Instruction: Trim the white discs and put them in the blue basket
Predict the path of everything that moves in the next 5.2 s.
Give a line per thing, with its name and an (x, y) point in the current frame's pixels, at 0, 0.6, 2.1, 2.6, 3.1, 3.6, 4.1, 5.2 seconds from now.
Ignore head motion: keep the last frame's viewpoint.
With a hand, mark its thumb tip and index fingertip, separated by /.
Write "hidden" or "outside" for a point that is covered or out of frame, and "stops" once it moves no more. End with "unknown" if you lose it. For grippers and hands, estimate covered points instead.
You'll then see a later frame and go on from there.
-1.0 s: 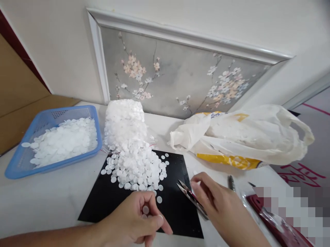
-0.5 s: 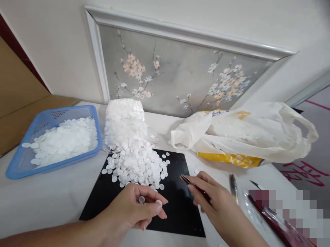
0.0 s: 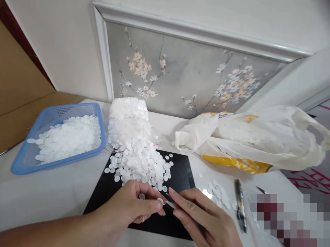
red-handled thread snips: (176, 208) (172, 210) (200, 193) (194, 187) (195, 187) (195, 187) (195, 187) (179, 202)
left hand: (165, 204)/(165, 205) (166, 208)/(163, 208) (161, 194)/(162, 196) (139, 151)/(138, 165) (150, 174)/(152, 180) (151, 184)/(158, 187) (160, 194)/(165, 196) (170, 192)/(166, 196)
right hand: (180, 210)/(168, 192) (177, 214)/(165, 200) (194, 189)/(184, 174) (181, 195)/(185, 206) (166, 197)/(165, 200) (160, 195)/(161, 197) (165, 193)/(165, 205) (184, 208)/(173, 181)

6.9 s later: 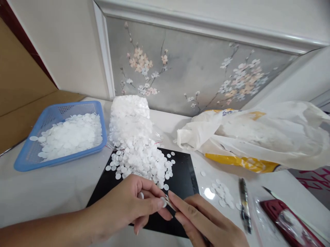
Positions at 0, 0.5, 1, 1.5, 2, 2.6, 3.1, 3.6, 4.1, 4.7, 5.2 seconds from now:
red-handled thread snips: hidden hidden (178, 205) (192, 187) (193, 187) (191, 184) (190, 181) stops
small white disc: (163, 202) (164, 205) (163, 205) (159, 193) (158, 190) (161, 197) (161, 200) (163, 209) (163, 209) hidden hidden
left hand: (168, 200)/(168, 209) (170, 203)/(171, 213) (169, 204)/(169, 212) (156, 170)/(162, 192) (160, 181)/(163, 193) (159, 195)/(169, 199) (161, 198)/(169, 202) (158, 209)/(169, 219) (162, 209)/(170, 214) (140, 155)/(131, 178) (148, 196)/(150, 200)

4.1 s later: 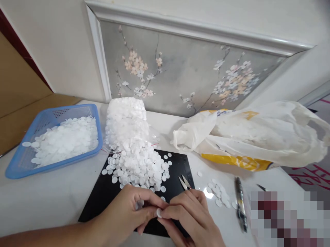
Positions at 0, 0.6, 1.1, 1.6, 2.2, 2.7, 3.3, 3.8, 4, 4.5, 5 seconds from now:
red-handled thread snips: (187, 187) (187, 187) (187, 187) (187, 187) (187, 187) (187, 187) (187, 187) (187, 187) (187, 189) (204, 203) (192, 213)
small white disc: hidden (149, 197) (149, 200) (145, 205) (154, 192) (146, 183) hidden hidden hidden hidden hidden
small white disc: (163, 199) (163, 199) (167, 203) (167, 198) (166, 191) (157, 191) (151, 187) (156, 202) (160, 207) (164, 209) (165, 215)
left hand: (159, 212)/(167, 217) (136, 159)/(127, 183) (145, 200)/(147, 204) (145, 204)/(144, 206) (157, 190)/(152, 191) (149, 179)/(150, 186) (156, 185)/(151, 191) (157, 203)/(152, 204) (164, 206)/(155, 208) (169, 205)/(161, 211) (174, 208)/(167, 215)
right hand: (164, 210)/(164, 218) (174, 193)/(170, 196) (173, 202)/(173, 207) (163, 192)/(166, 196) (162, 188)/(164, 188) (158, 185)/(163, 198) (164, 184)/(165, 194) (177, 198)/(167, 201) (189, 192)/(185, 184) (183, 196)/(176, 172) (164, 212)/(167, 217)

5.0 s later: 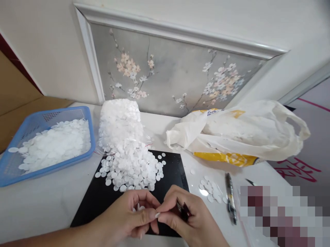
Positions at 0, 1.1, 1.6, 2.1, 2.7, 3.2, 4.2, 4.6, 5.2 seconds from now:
red-handled thread snips: (183, 211) (161, 203) (159, 205) (159, 205) (174, 194) (183, 188) (193, 187) stops
small white disc: (157, 215) (152, 202) (153, 202) (153, 202) (152, 201) (147, 196) hidden hidden hidden
left hand: (166, 208)/(161, 215) (157, 203)/(153, 201) (155, 201)/(153, 201) (157, 202)/(154, 203) (154, 190)/(156, 197) (148, 181)/(147, 195) (138, 192)/(143, 187) (146, 199)/(147, 197) (144, 211)/(146, 207)
right hand: (157, 212)/(160, 217) (169, 210)/(157, 188) (168, 212)/(157, 192) (168, 212)/(157, 194) (177, 198)/(165, 181) (181, 186)/(177, 176) (162, 201)/(149, 201) (175, 202)/(173, 205) (171, 226)/(164, 216)

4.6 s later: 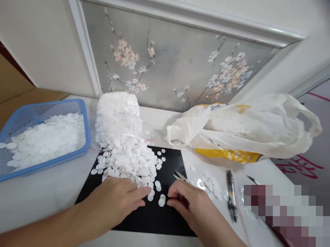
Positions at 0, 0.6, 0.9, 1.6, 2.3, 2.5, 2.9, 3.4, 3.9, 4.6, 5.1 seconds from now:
red-handled thread snips: (183, 179) (183, 179) (183, 179) (183, 179) (183, 179) (187, 180) (208, 171) (191, 194) (190, 196) (192, 197) (205, 181)
small white disc: hidden hidden hidden hidden (186, 191) (201, 206) (186, 193) (183, 187) (183, 191) (185, 196) (179, 184)
left hand: (143, 197)/(145, 196) (142, 209)/(143, 205) (142, 217)/(149, 203) (141, 200)/(145, 206) (190, 192)/(184, 203) (208, 206)/(193, 210) (192, 194)/(186, 191) (187, 186)/(181, 186) (188, 189)/(186, 190) (192, 193)/(187, 194) (183, 185)/(184, 185)
right hand: (174, 200)/(171, 203) (169, 224)/(162, 214) (172, 216)/(162, 207) (167, 202)/(164, 207) (190, 182)/(194, 194) (194, 183)/(190, 179) (208, 180)/(195, 157) (200, 199)/(188, 178) (200, 201)/(186, 182) (201, 204)/(187, 185) (208, 186)/(194, 166)

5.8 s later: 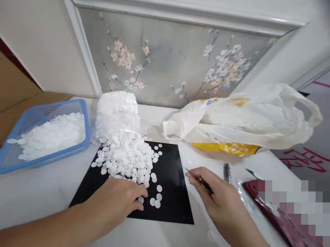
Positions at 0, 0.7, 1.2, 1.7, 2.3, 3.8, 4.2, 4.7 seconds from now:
red-handled thread snips: (202, 183) (188, 186) (186, 183) (170, 210) (177, 197) (169, 185) (169, 187) (181, 185)
small white disc: (140, 200) (166, 190) (167, 187) hidden hidden hidden hidden hidden
small white disc: hidden hidden hidden (158, 197) (160, 196) (163, 181) (163, 183) (166, 194)
left hand: (144, 200)/(142, 206) (169, 178)/(161, 189) (167, 168)/(166, 185) (148, 169)/(149, 174) (159, 183)/(162, 192) (168, 181)/(170, 186) (169, 183)/(168, 189) (171, 195)/(169, 198)
right hand: (191, 176)/(189, 183) (168, 189)/(171, 196) (165, 185)/(171, 194) (166, 208)/(162, 209) (168, 197)/(168, 199) (175, 189)/(163, 174) (176, 190)/(163, 177) (171, 176)/(170, 170)

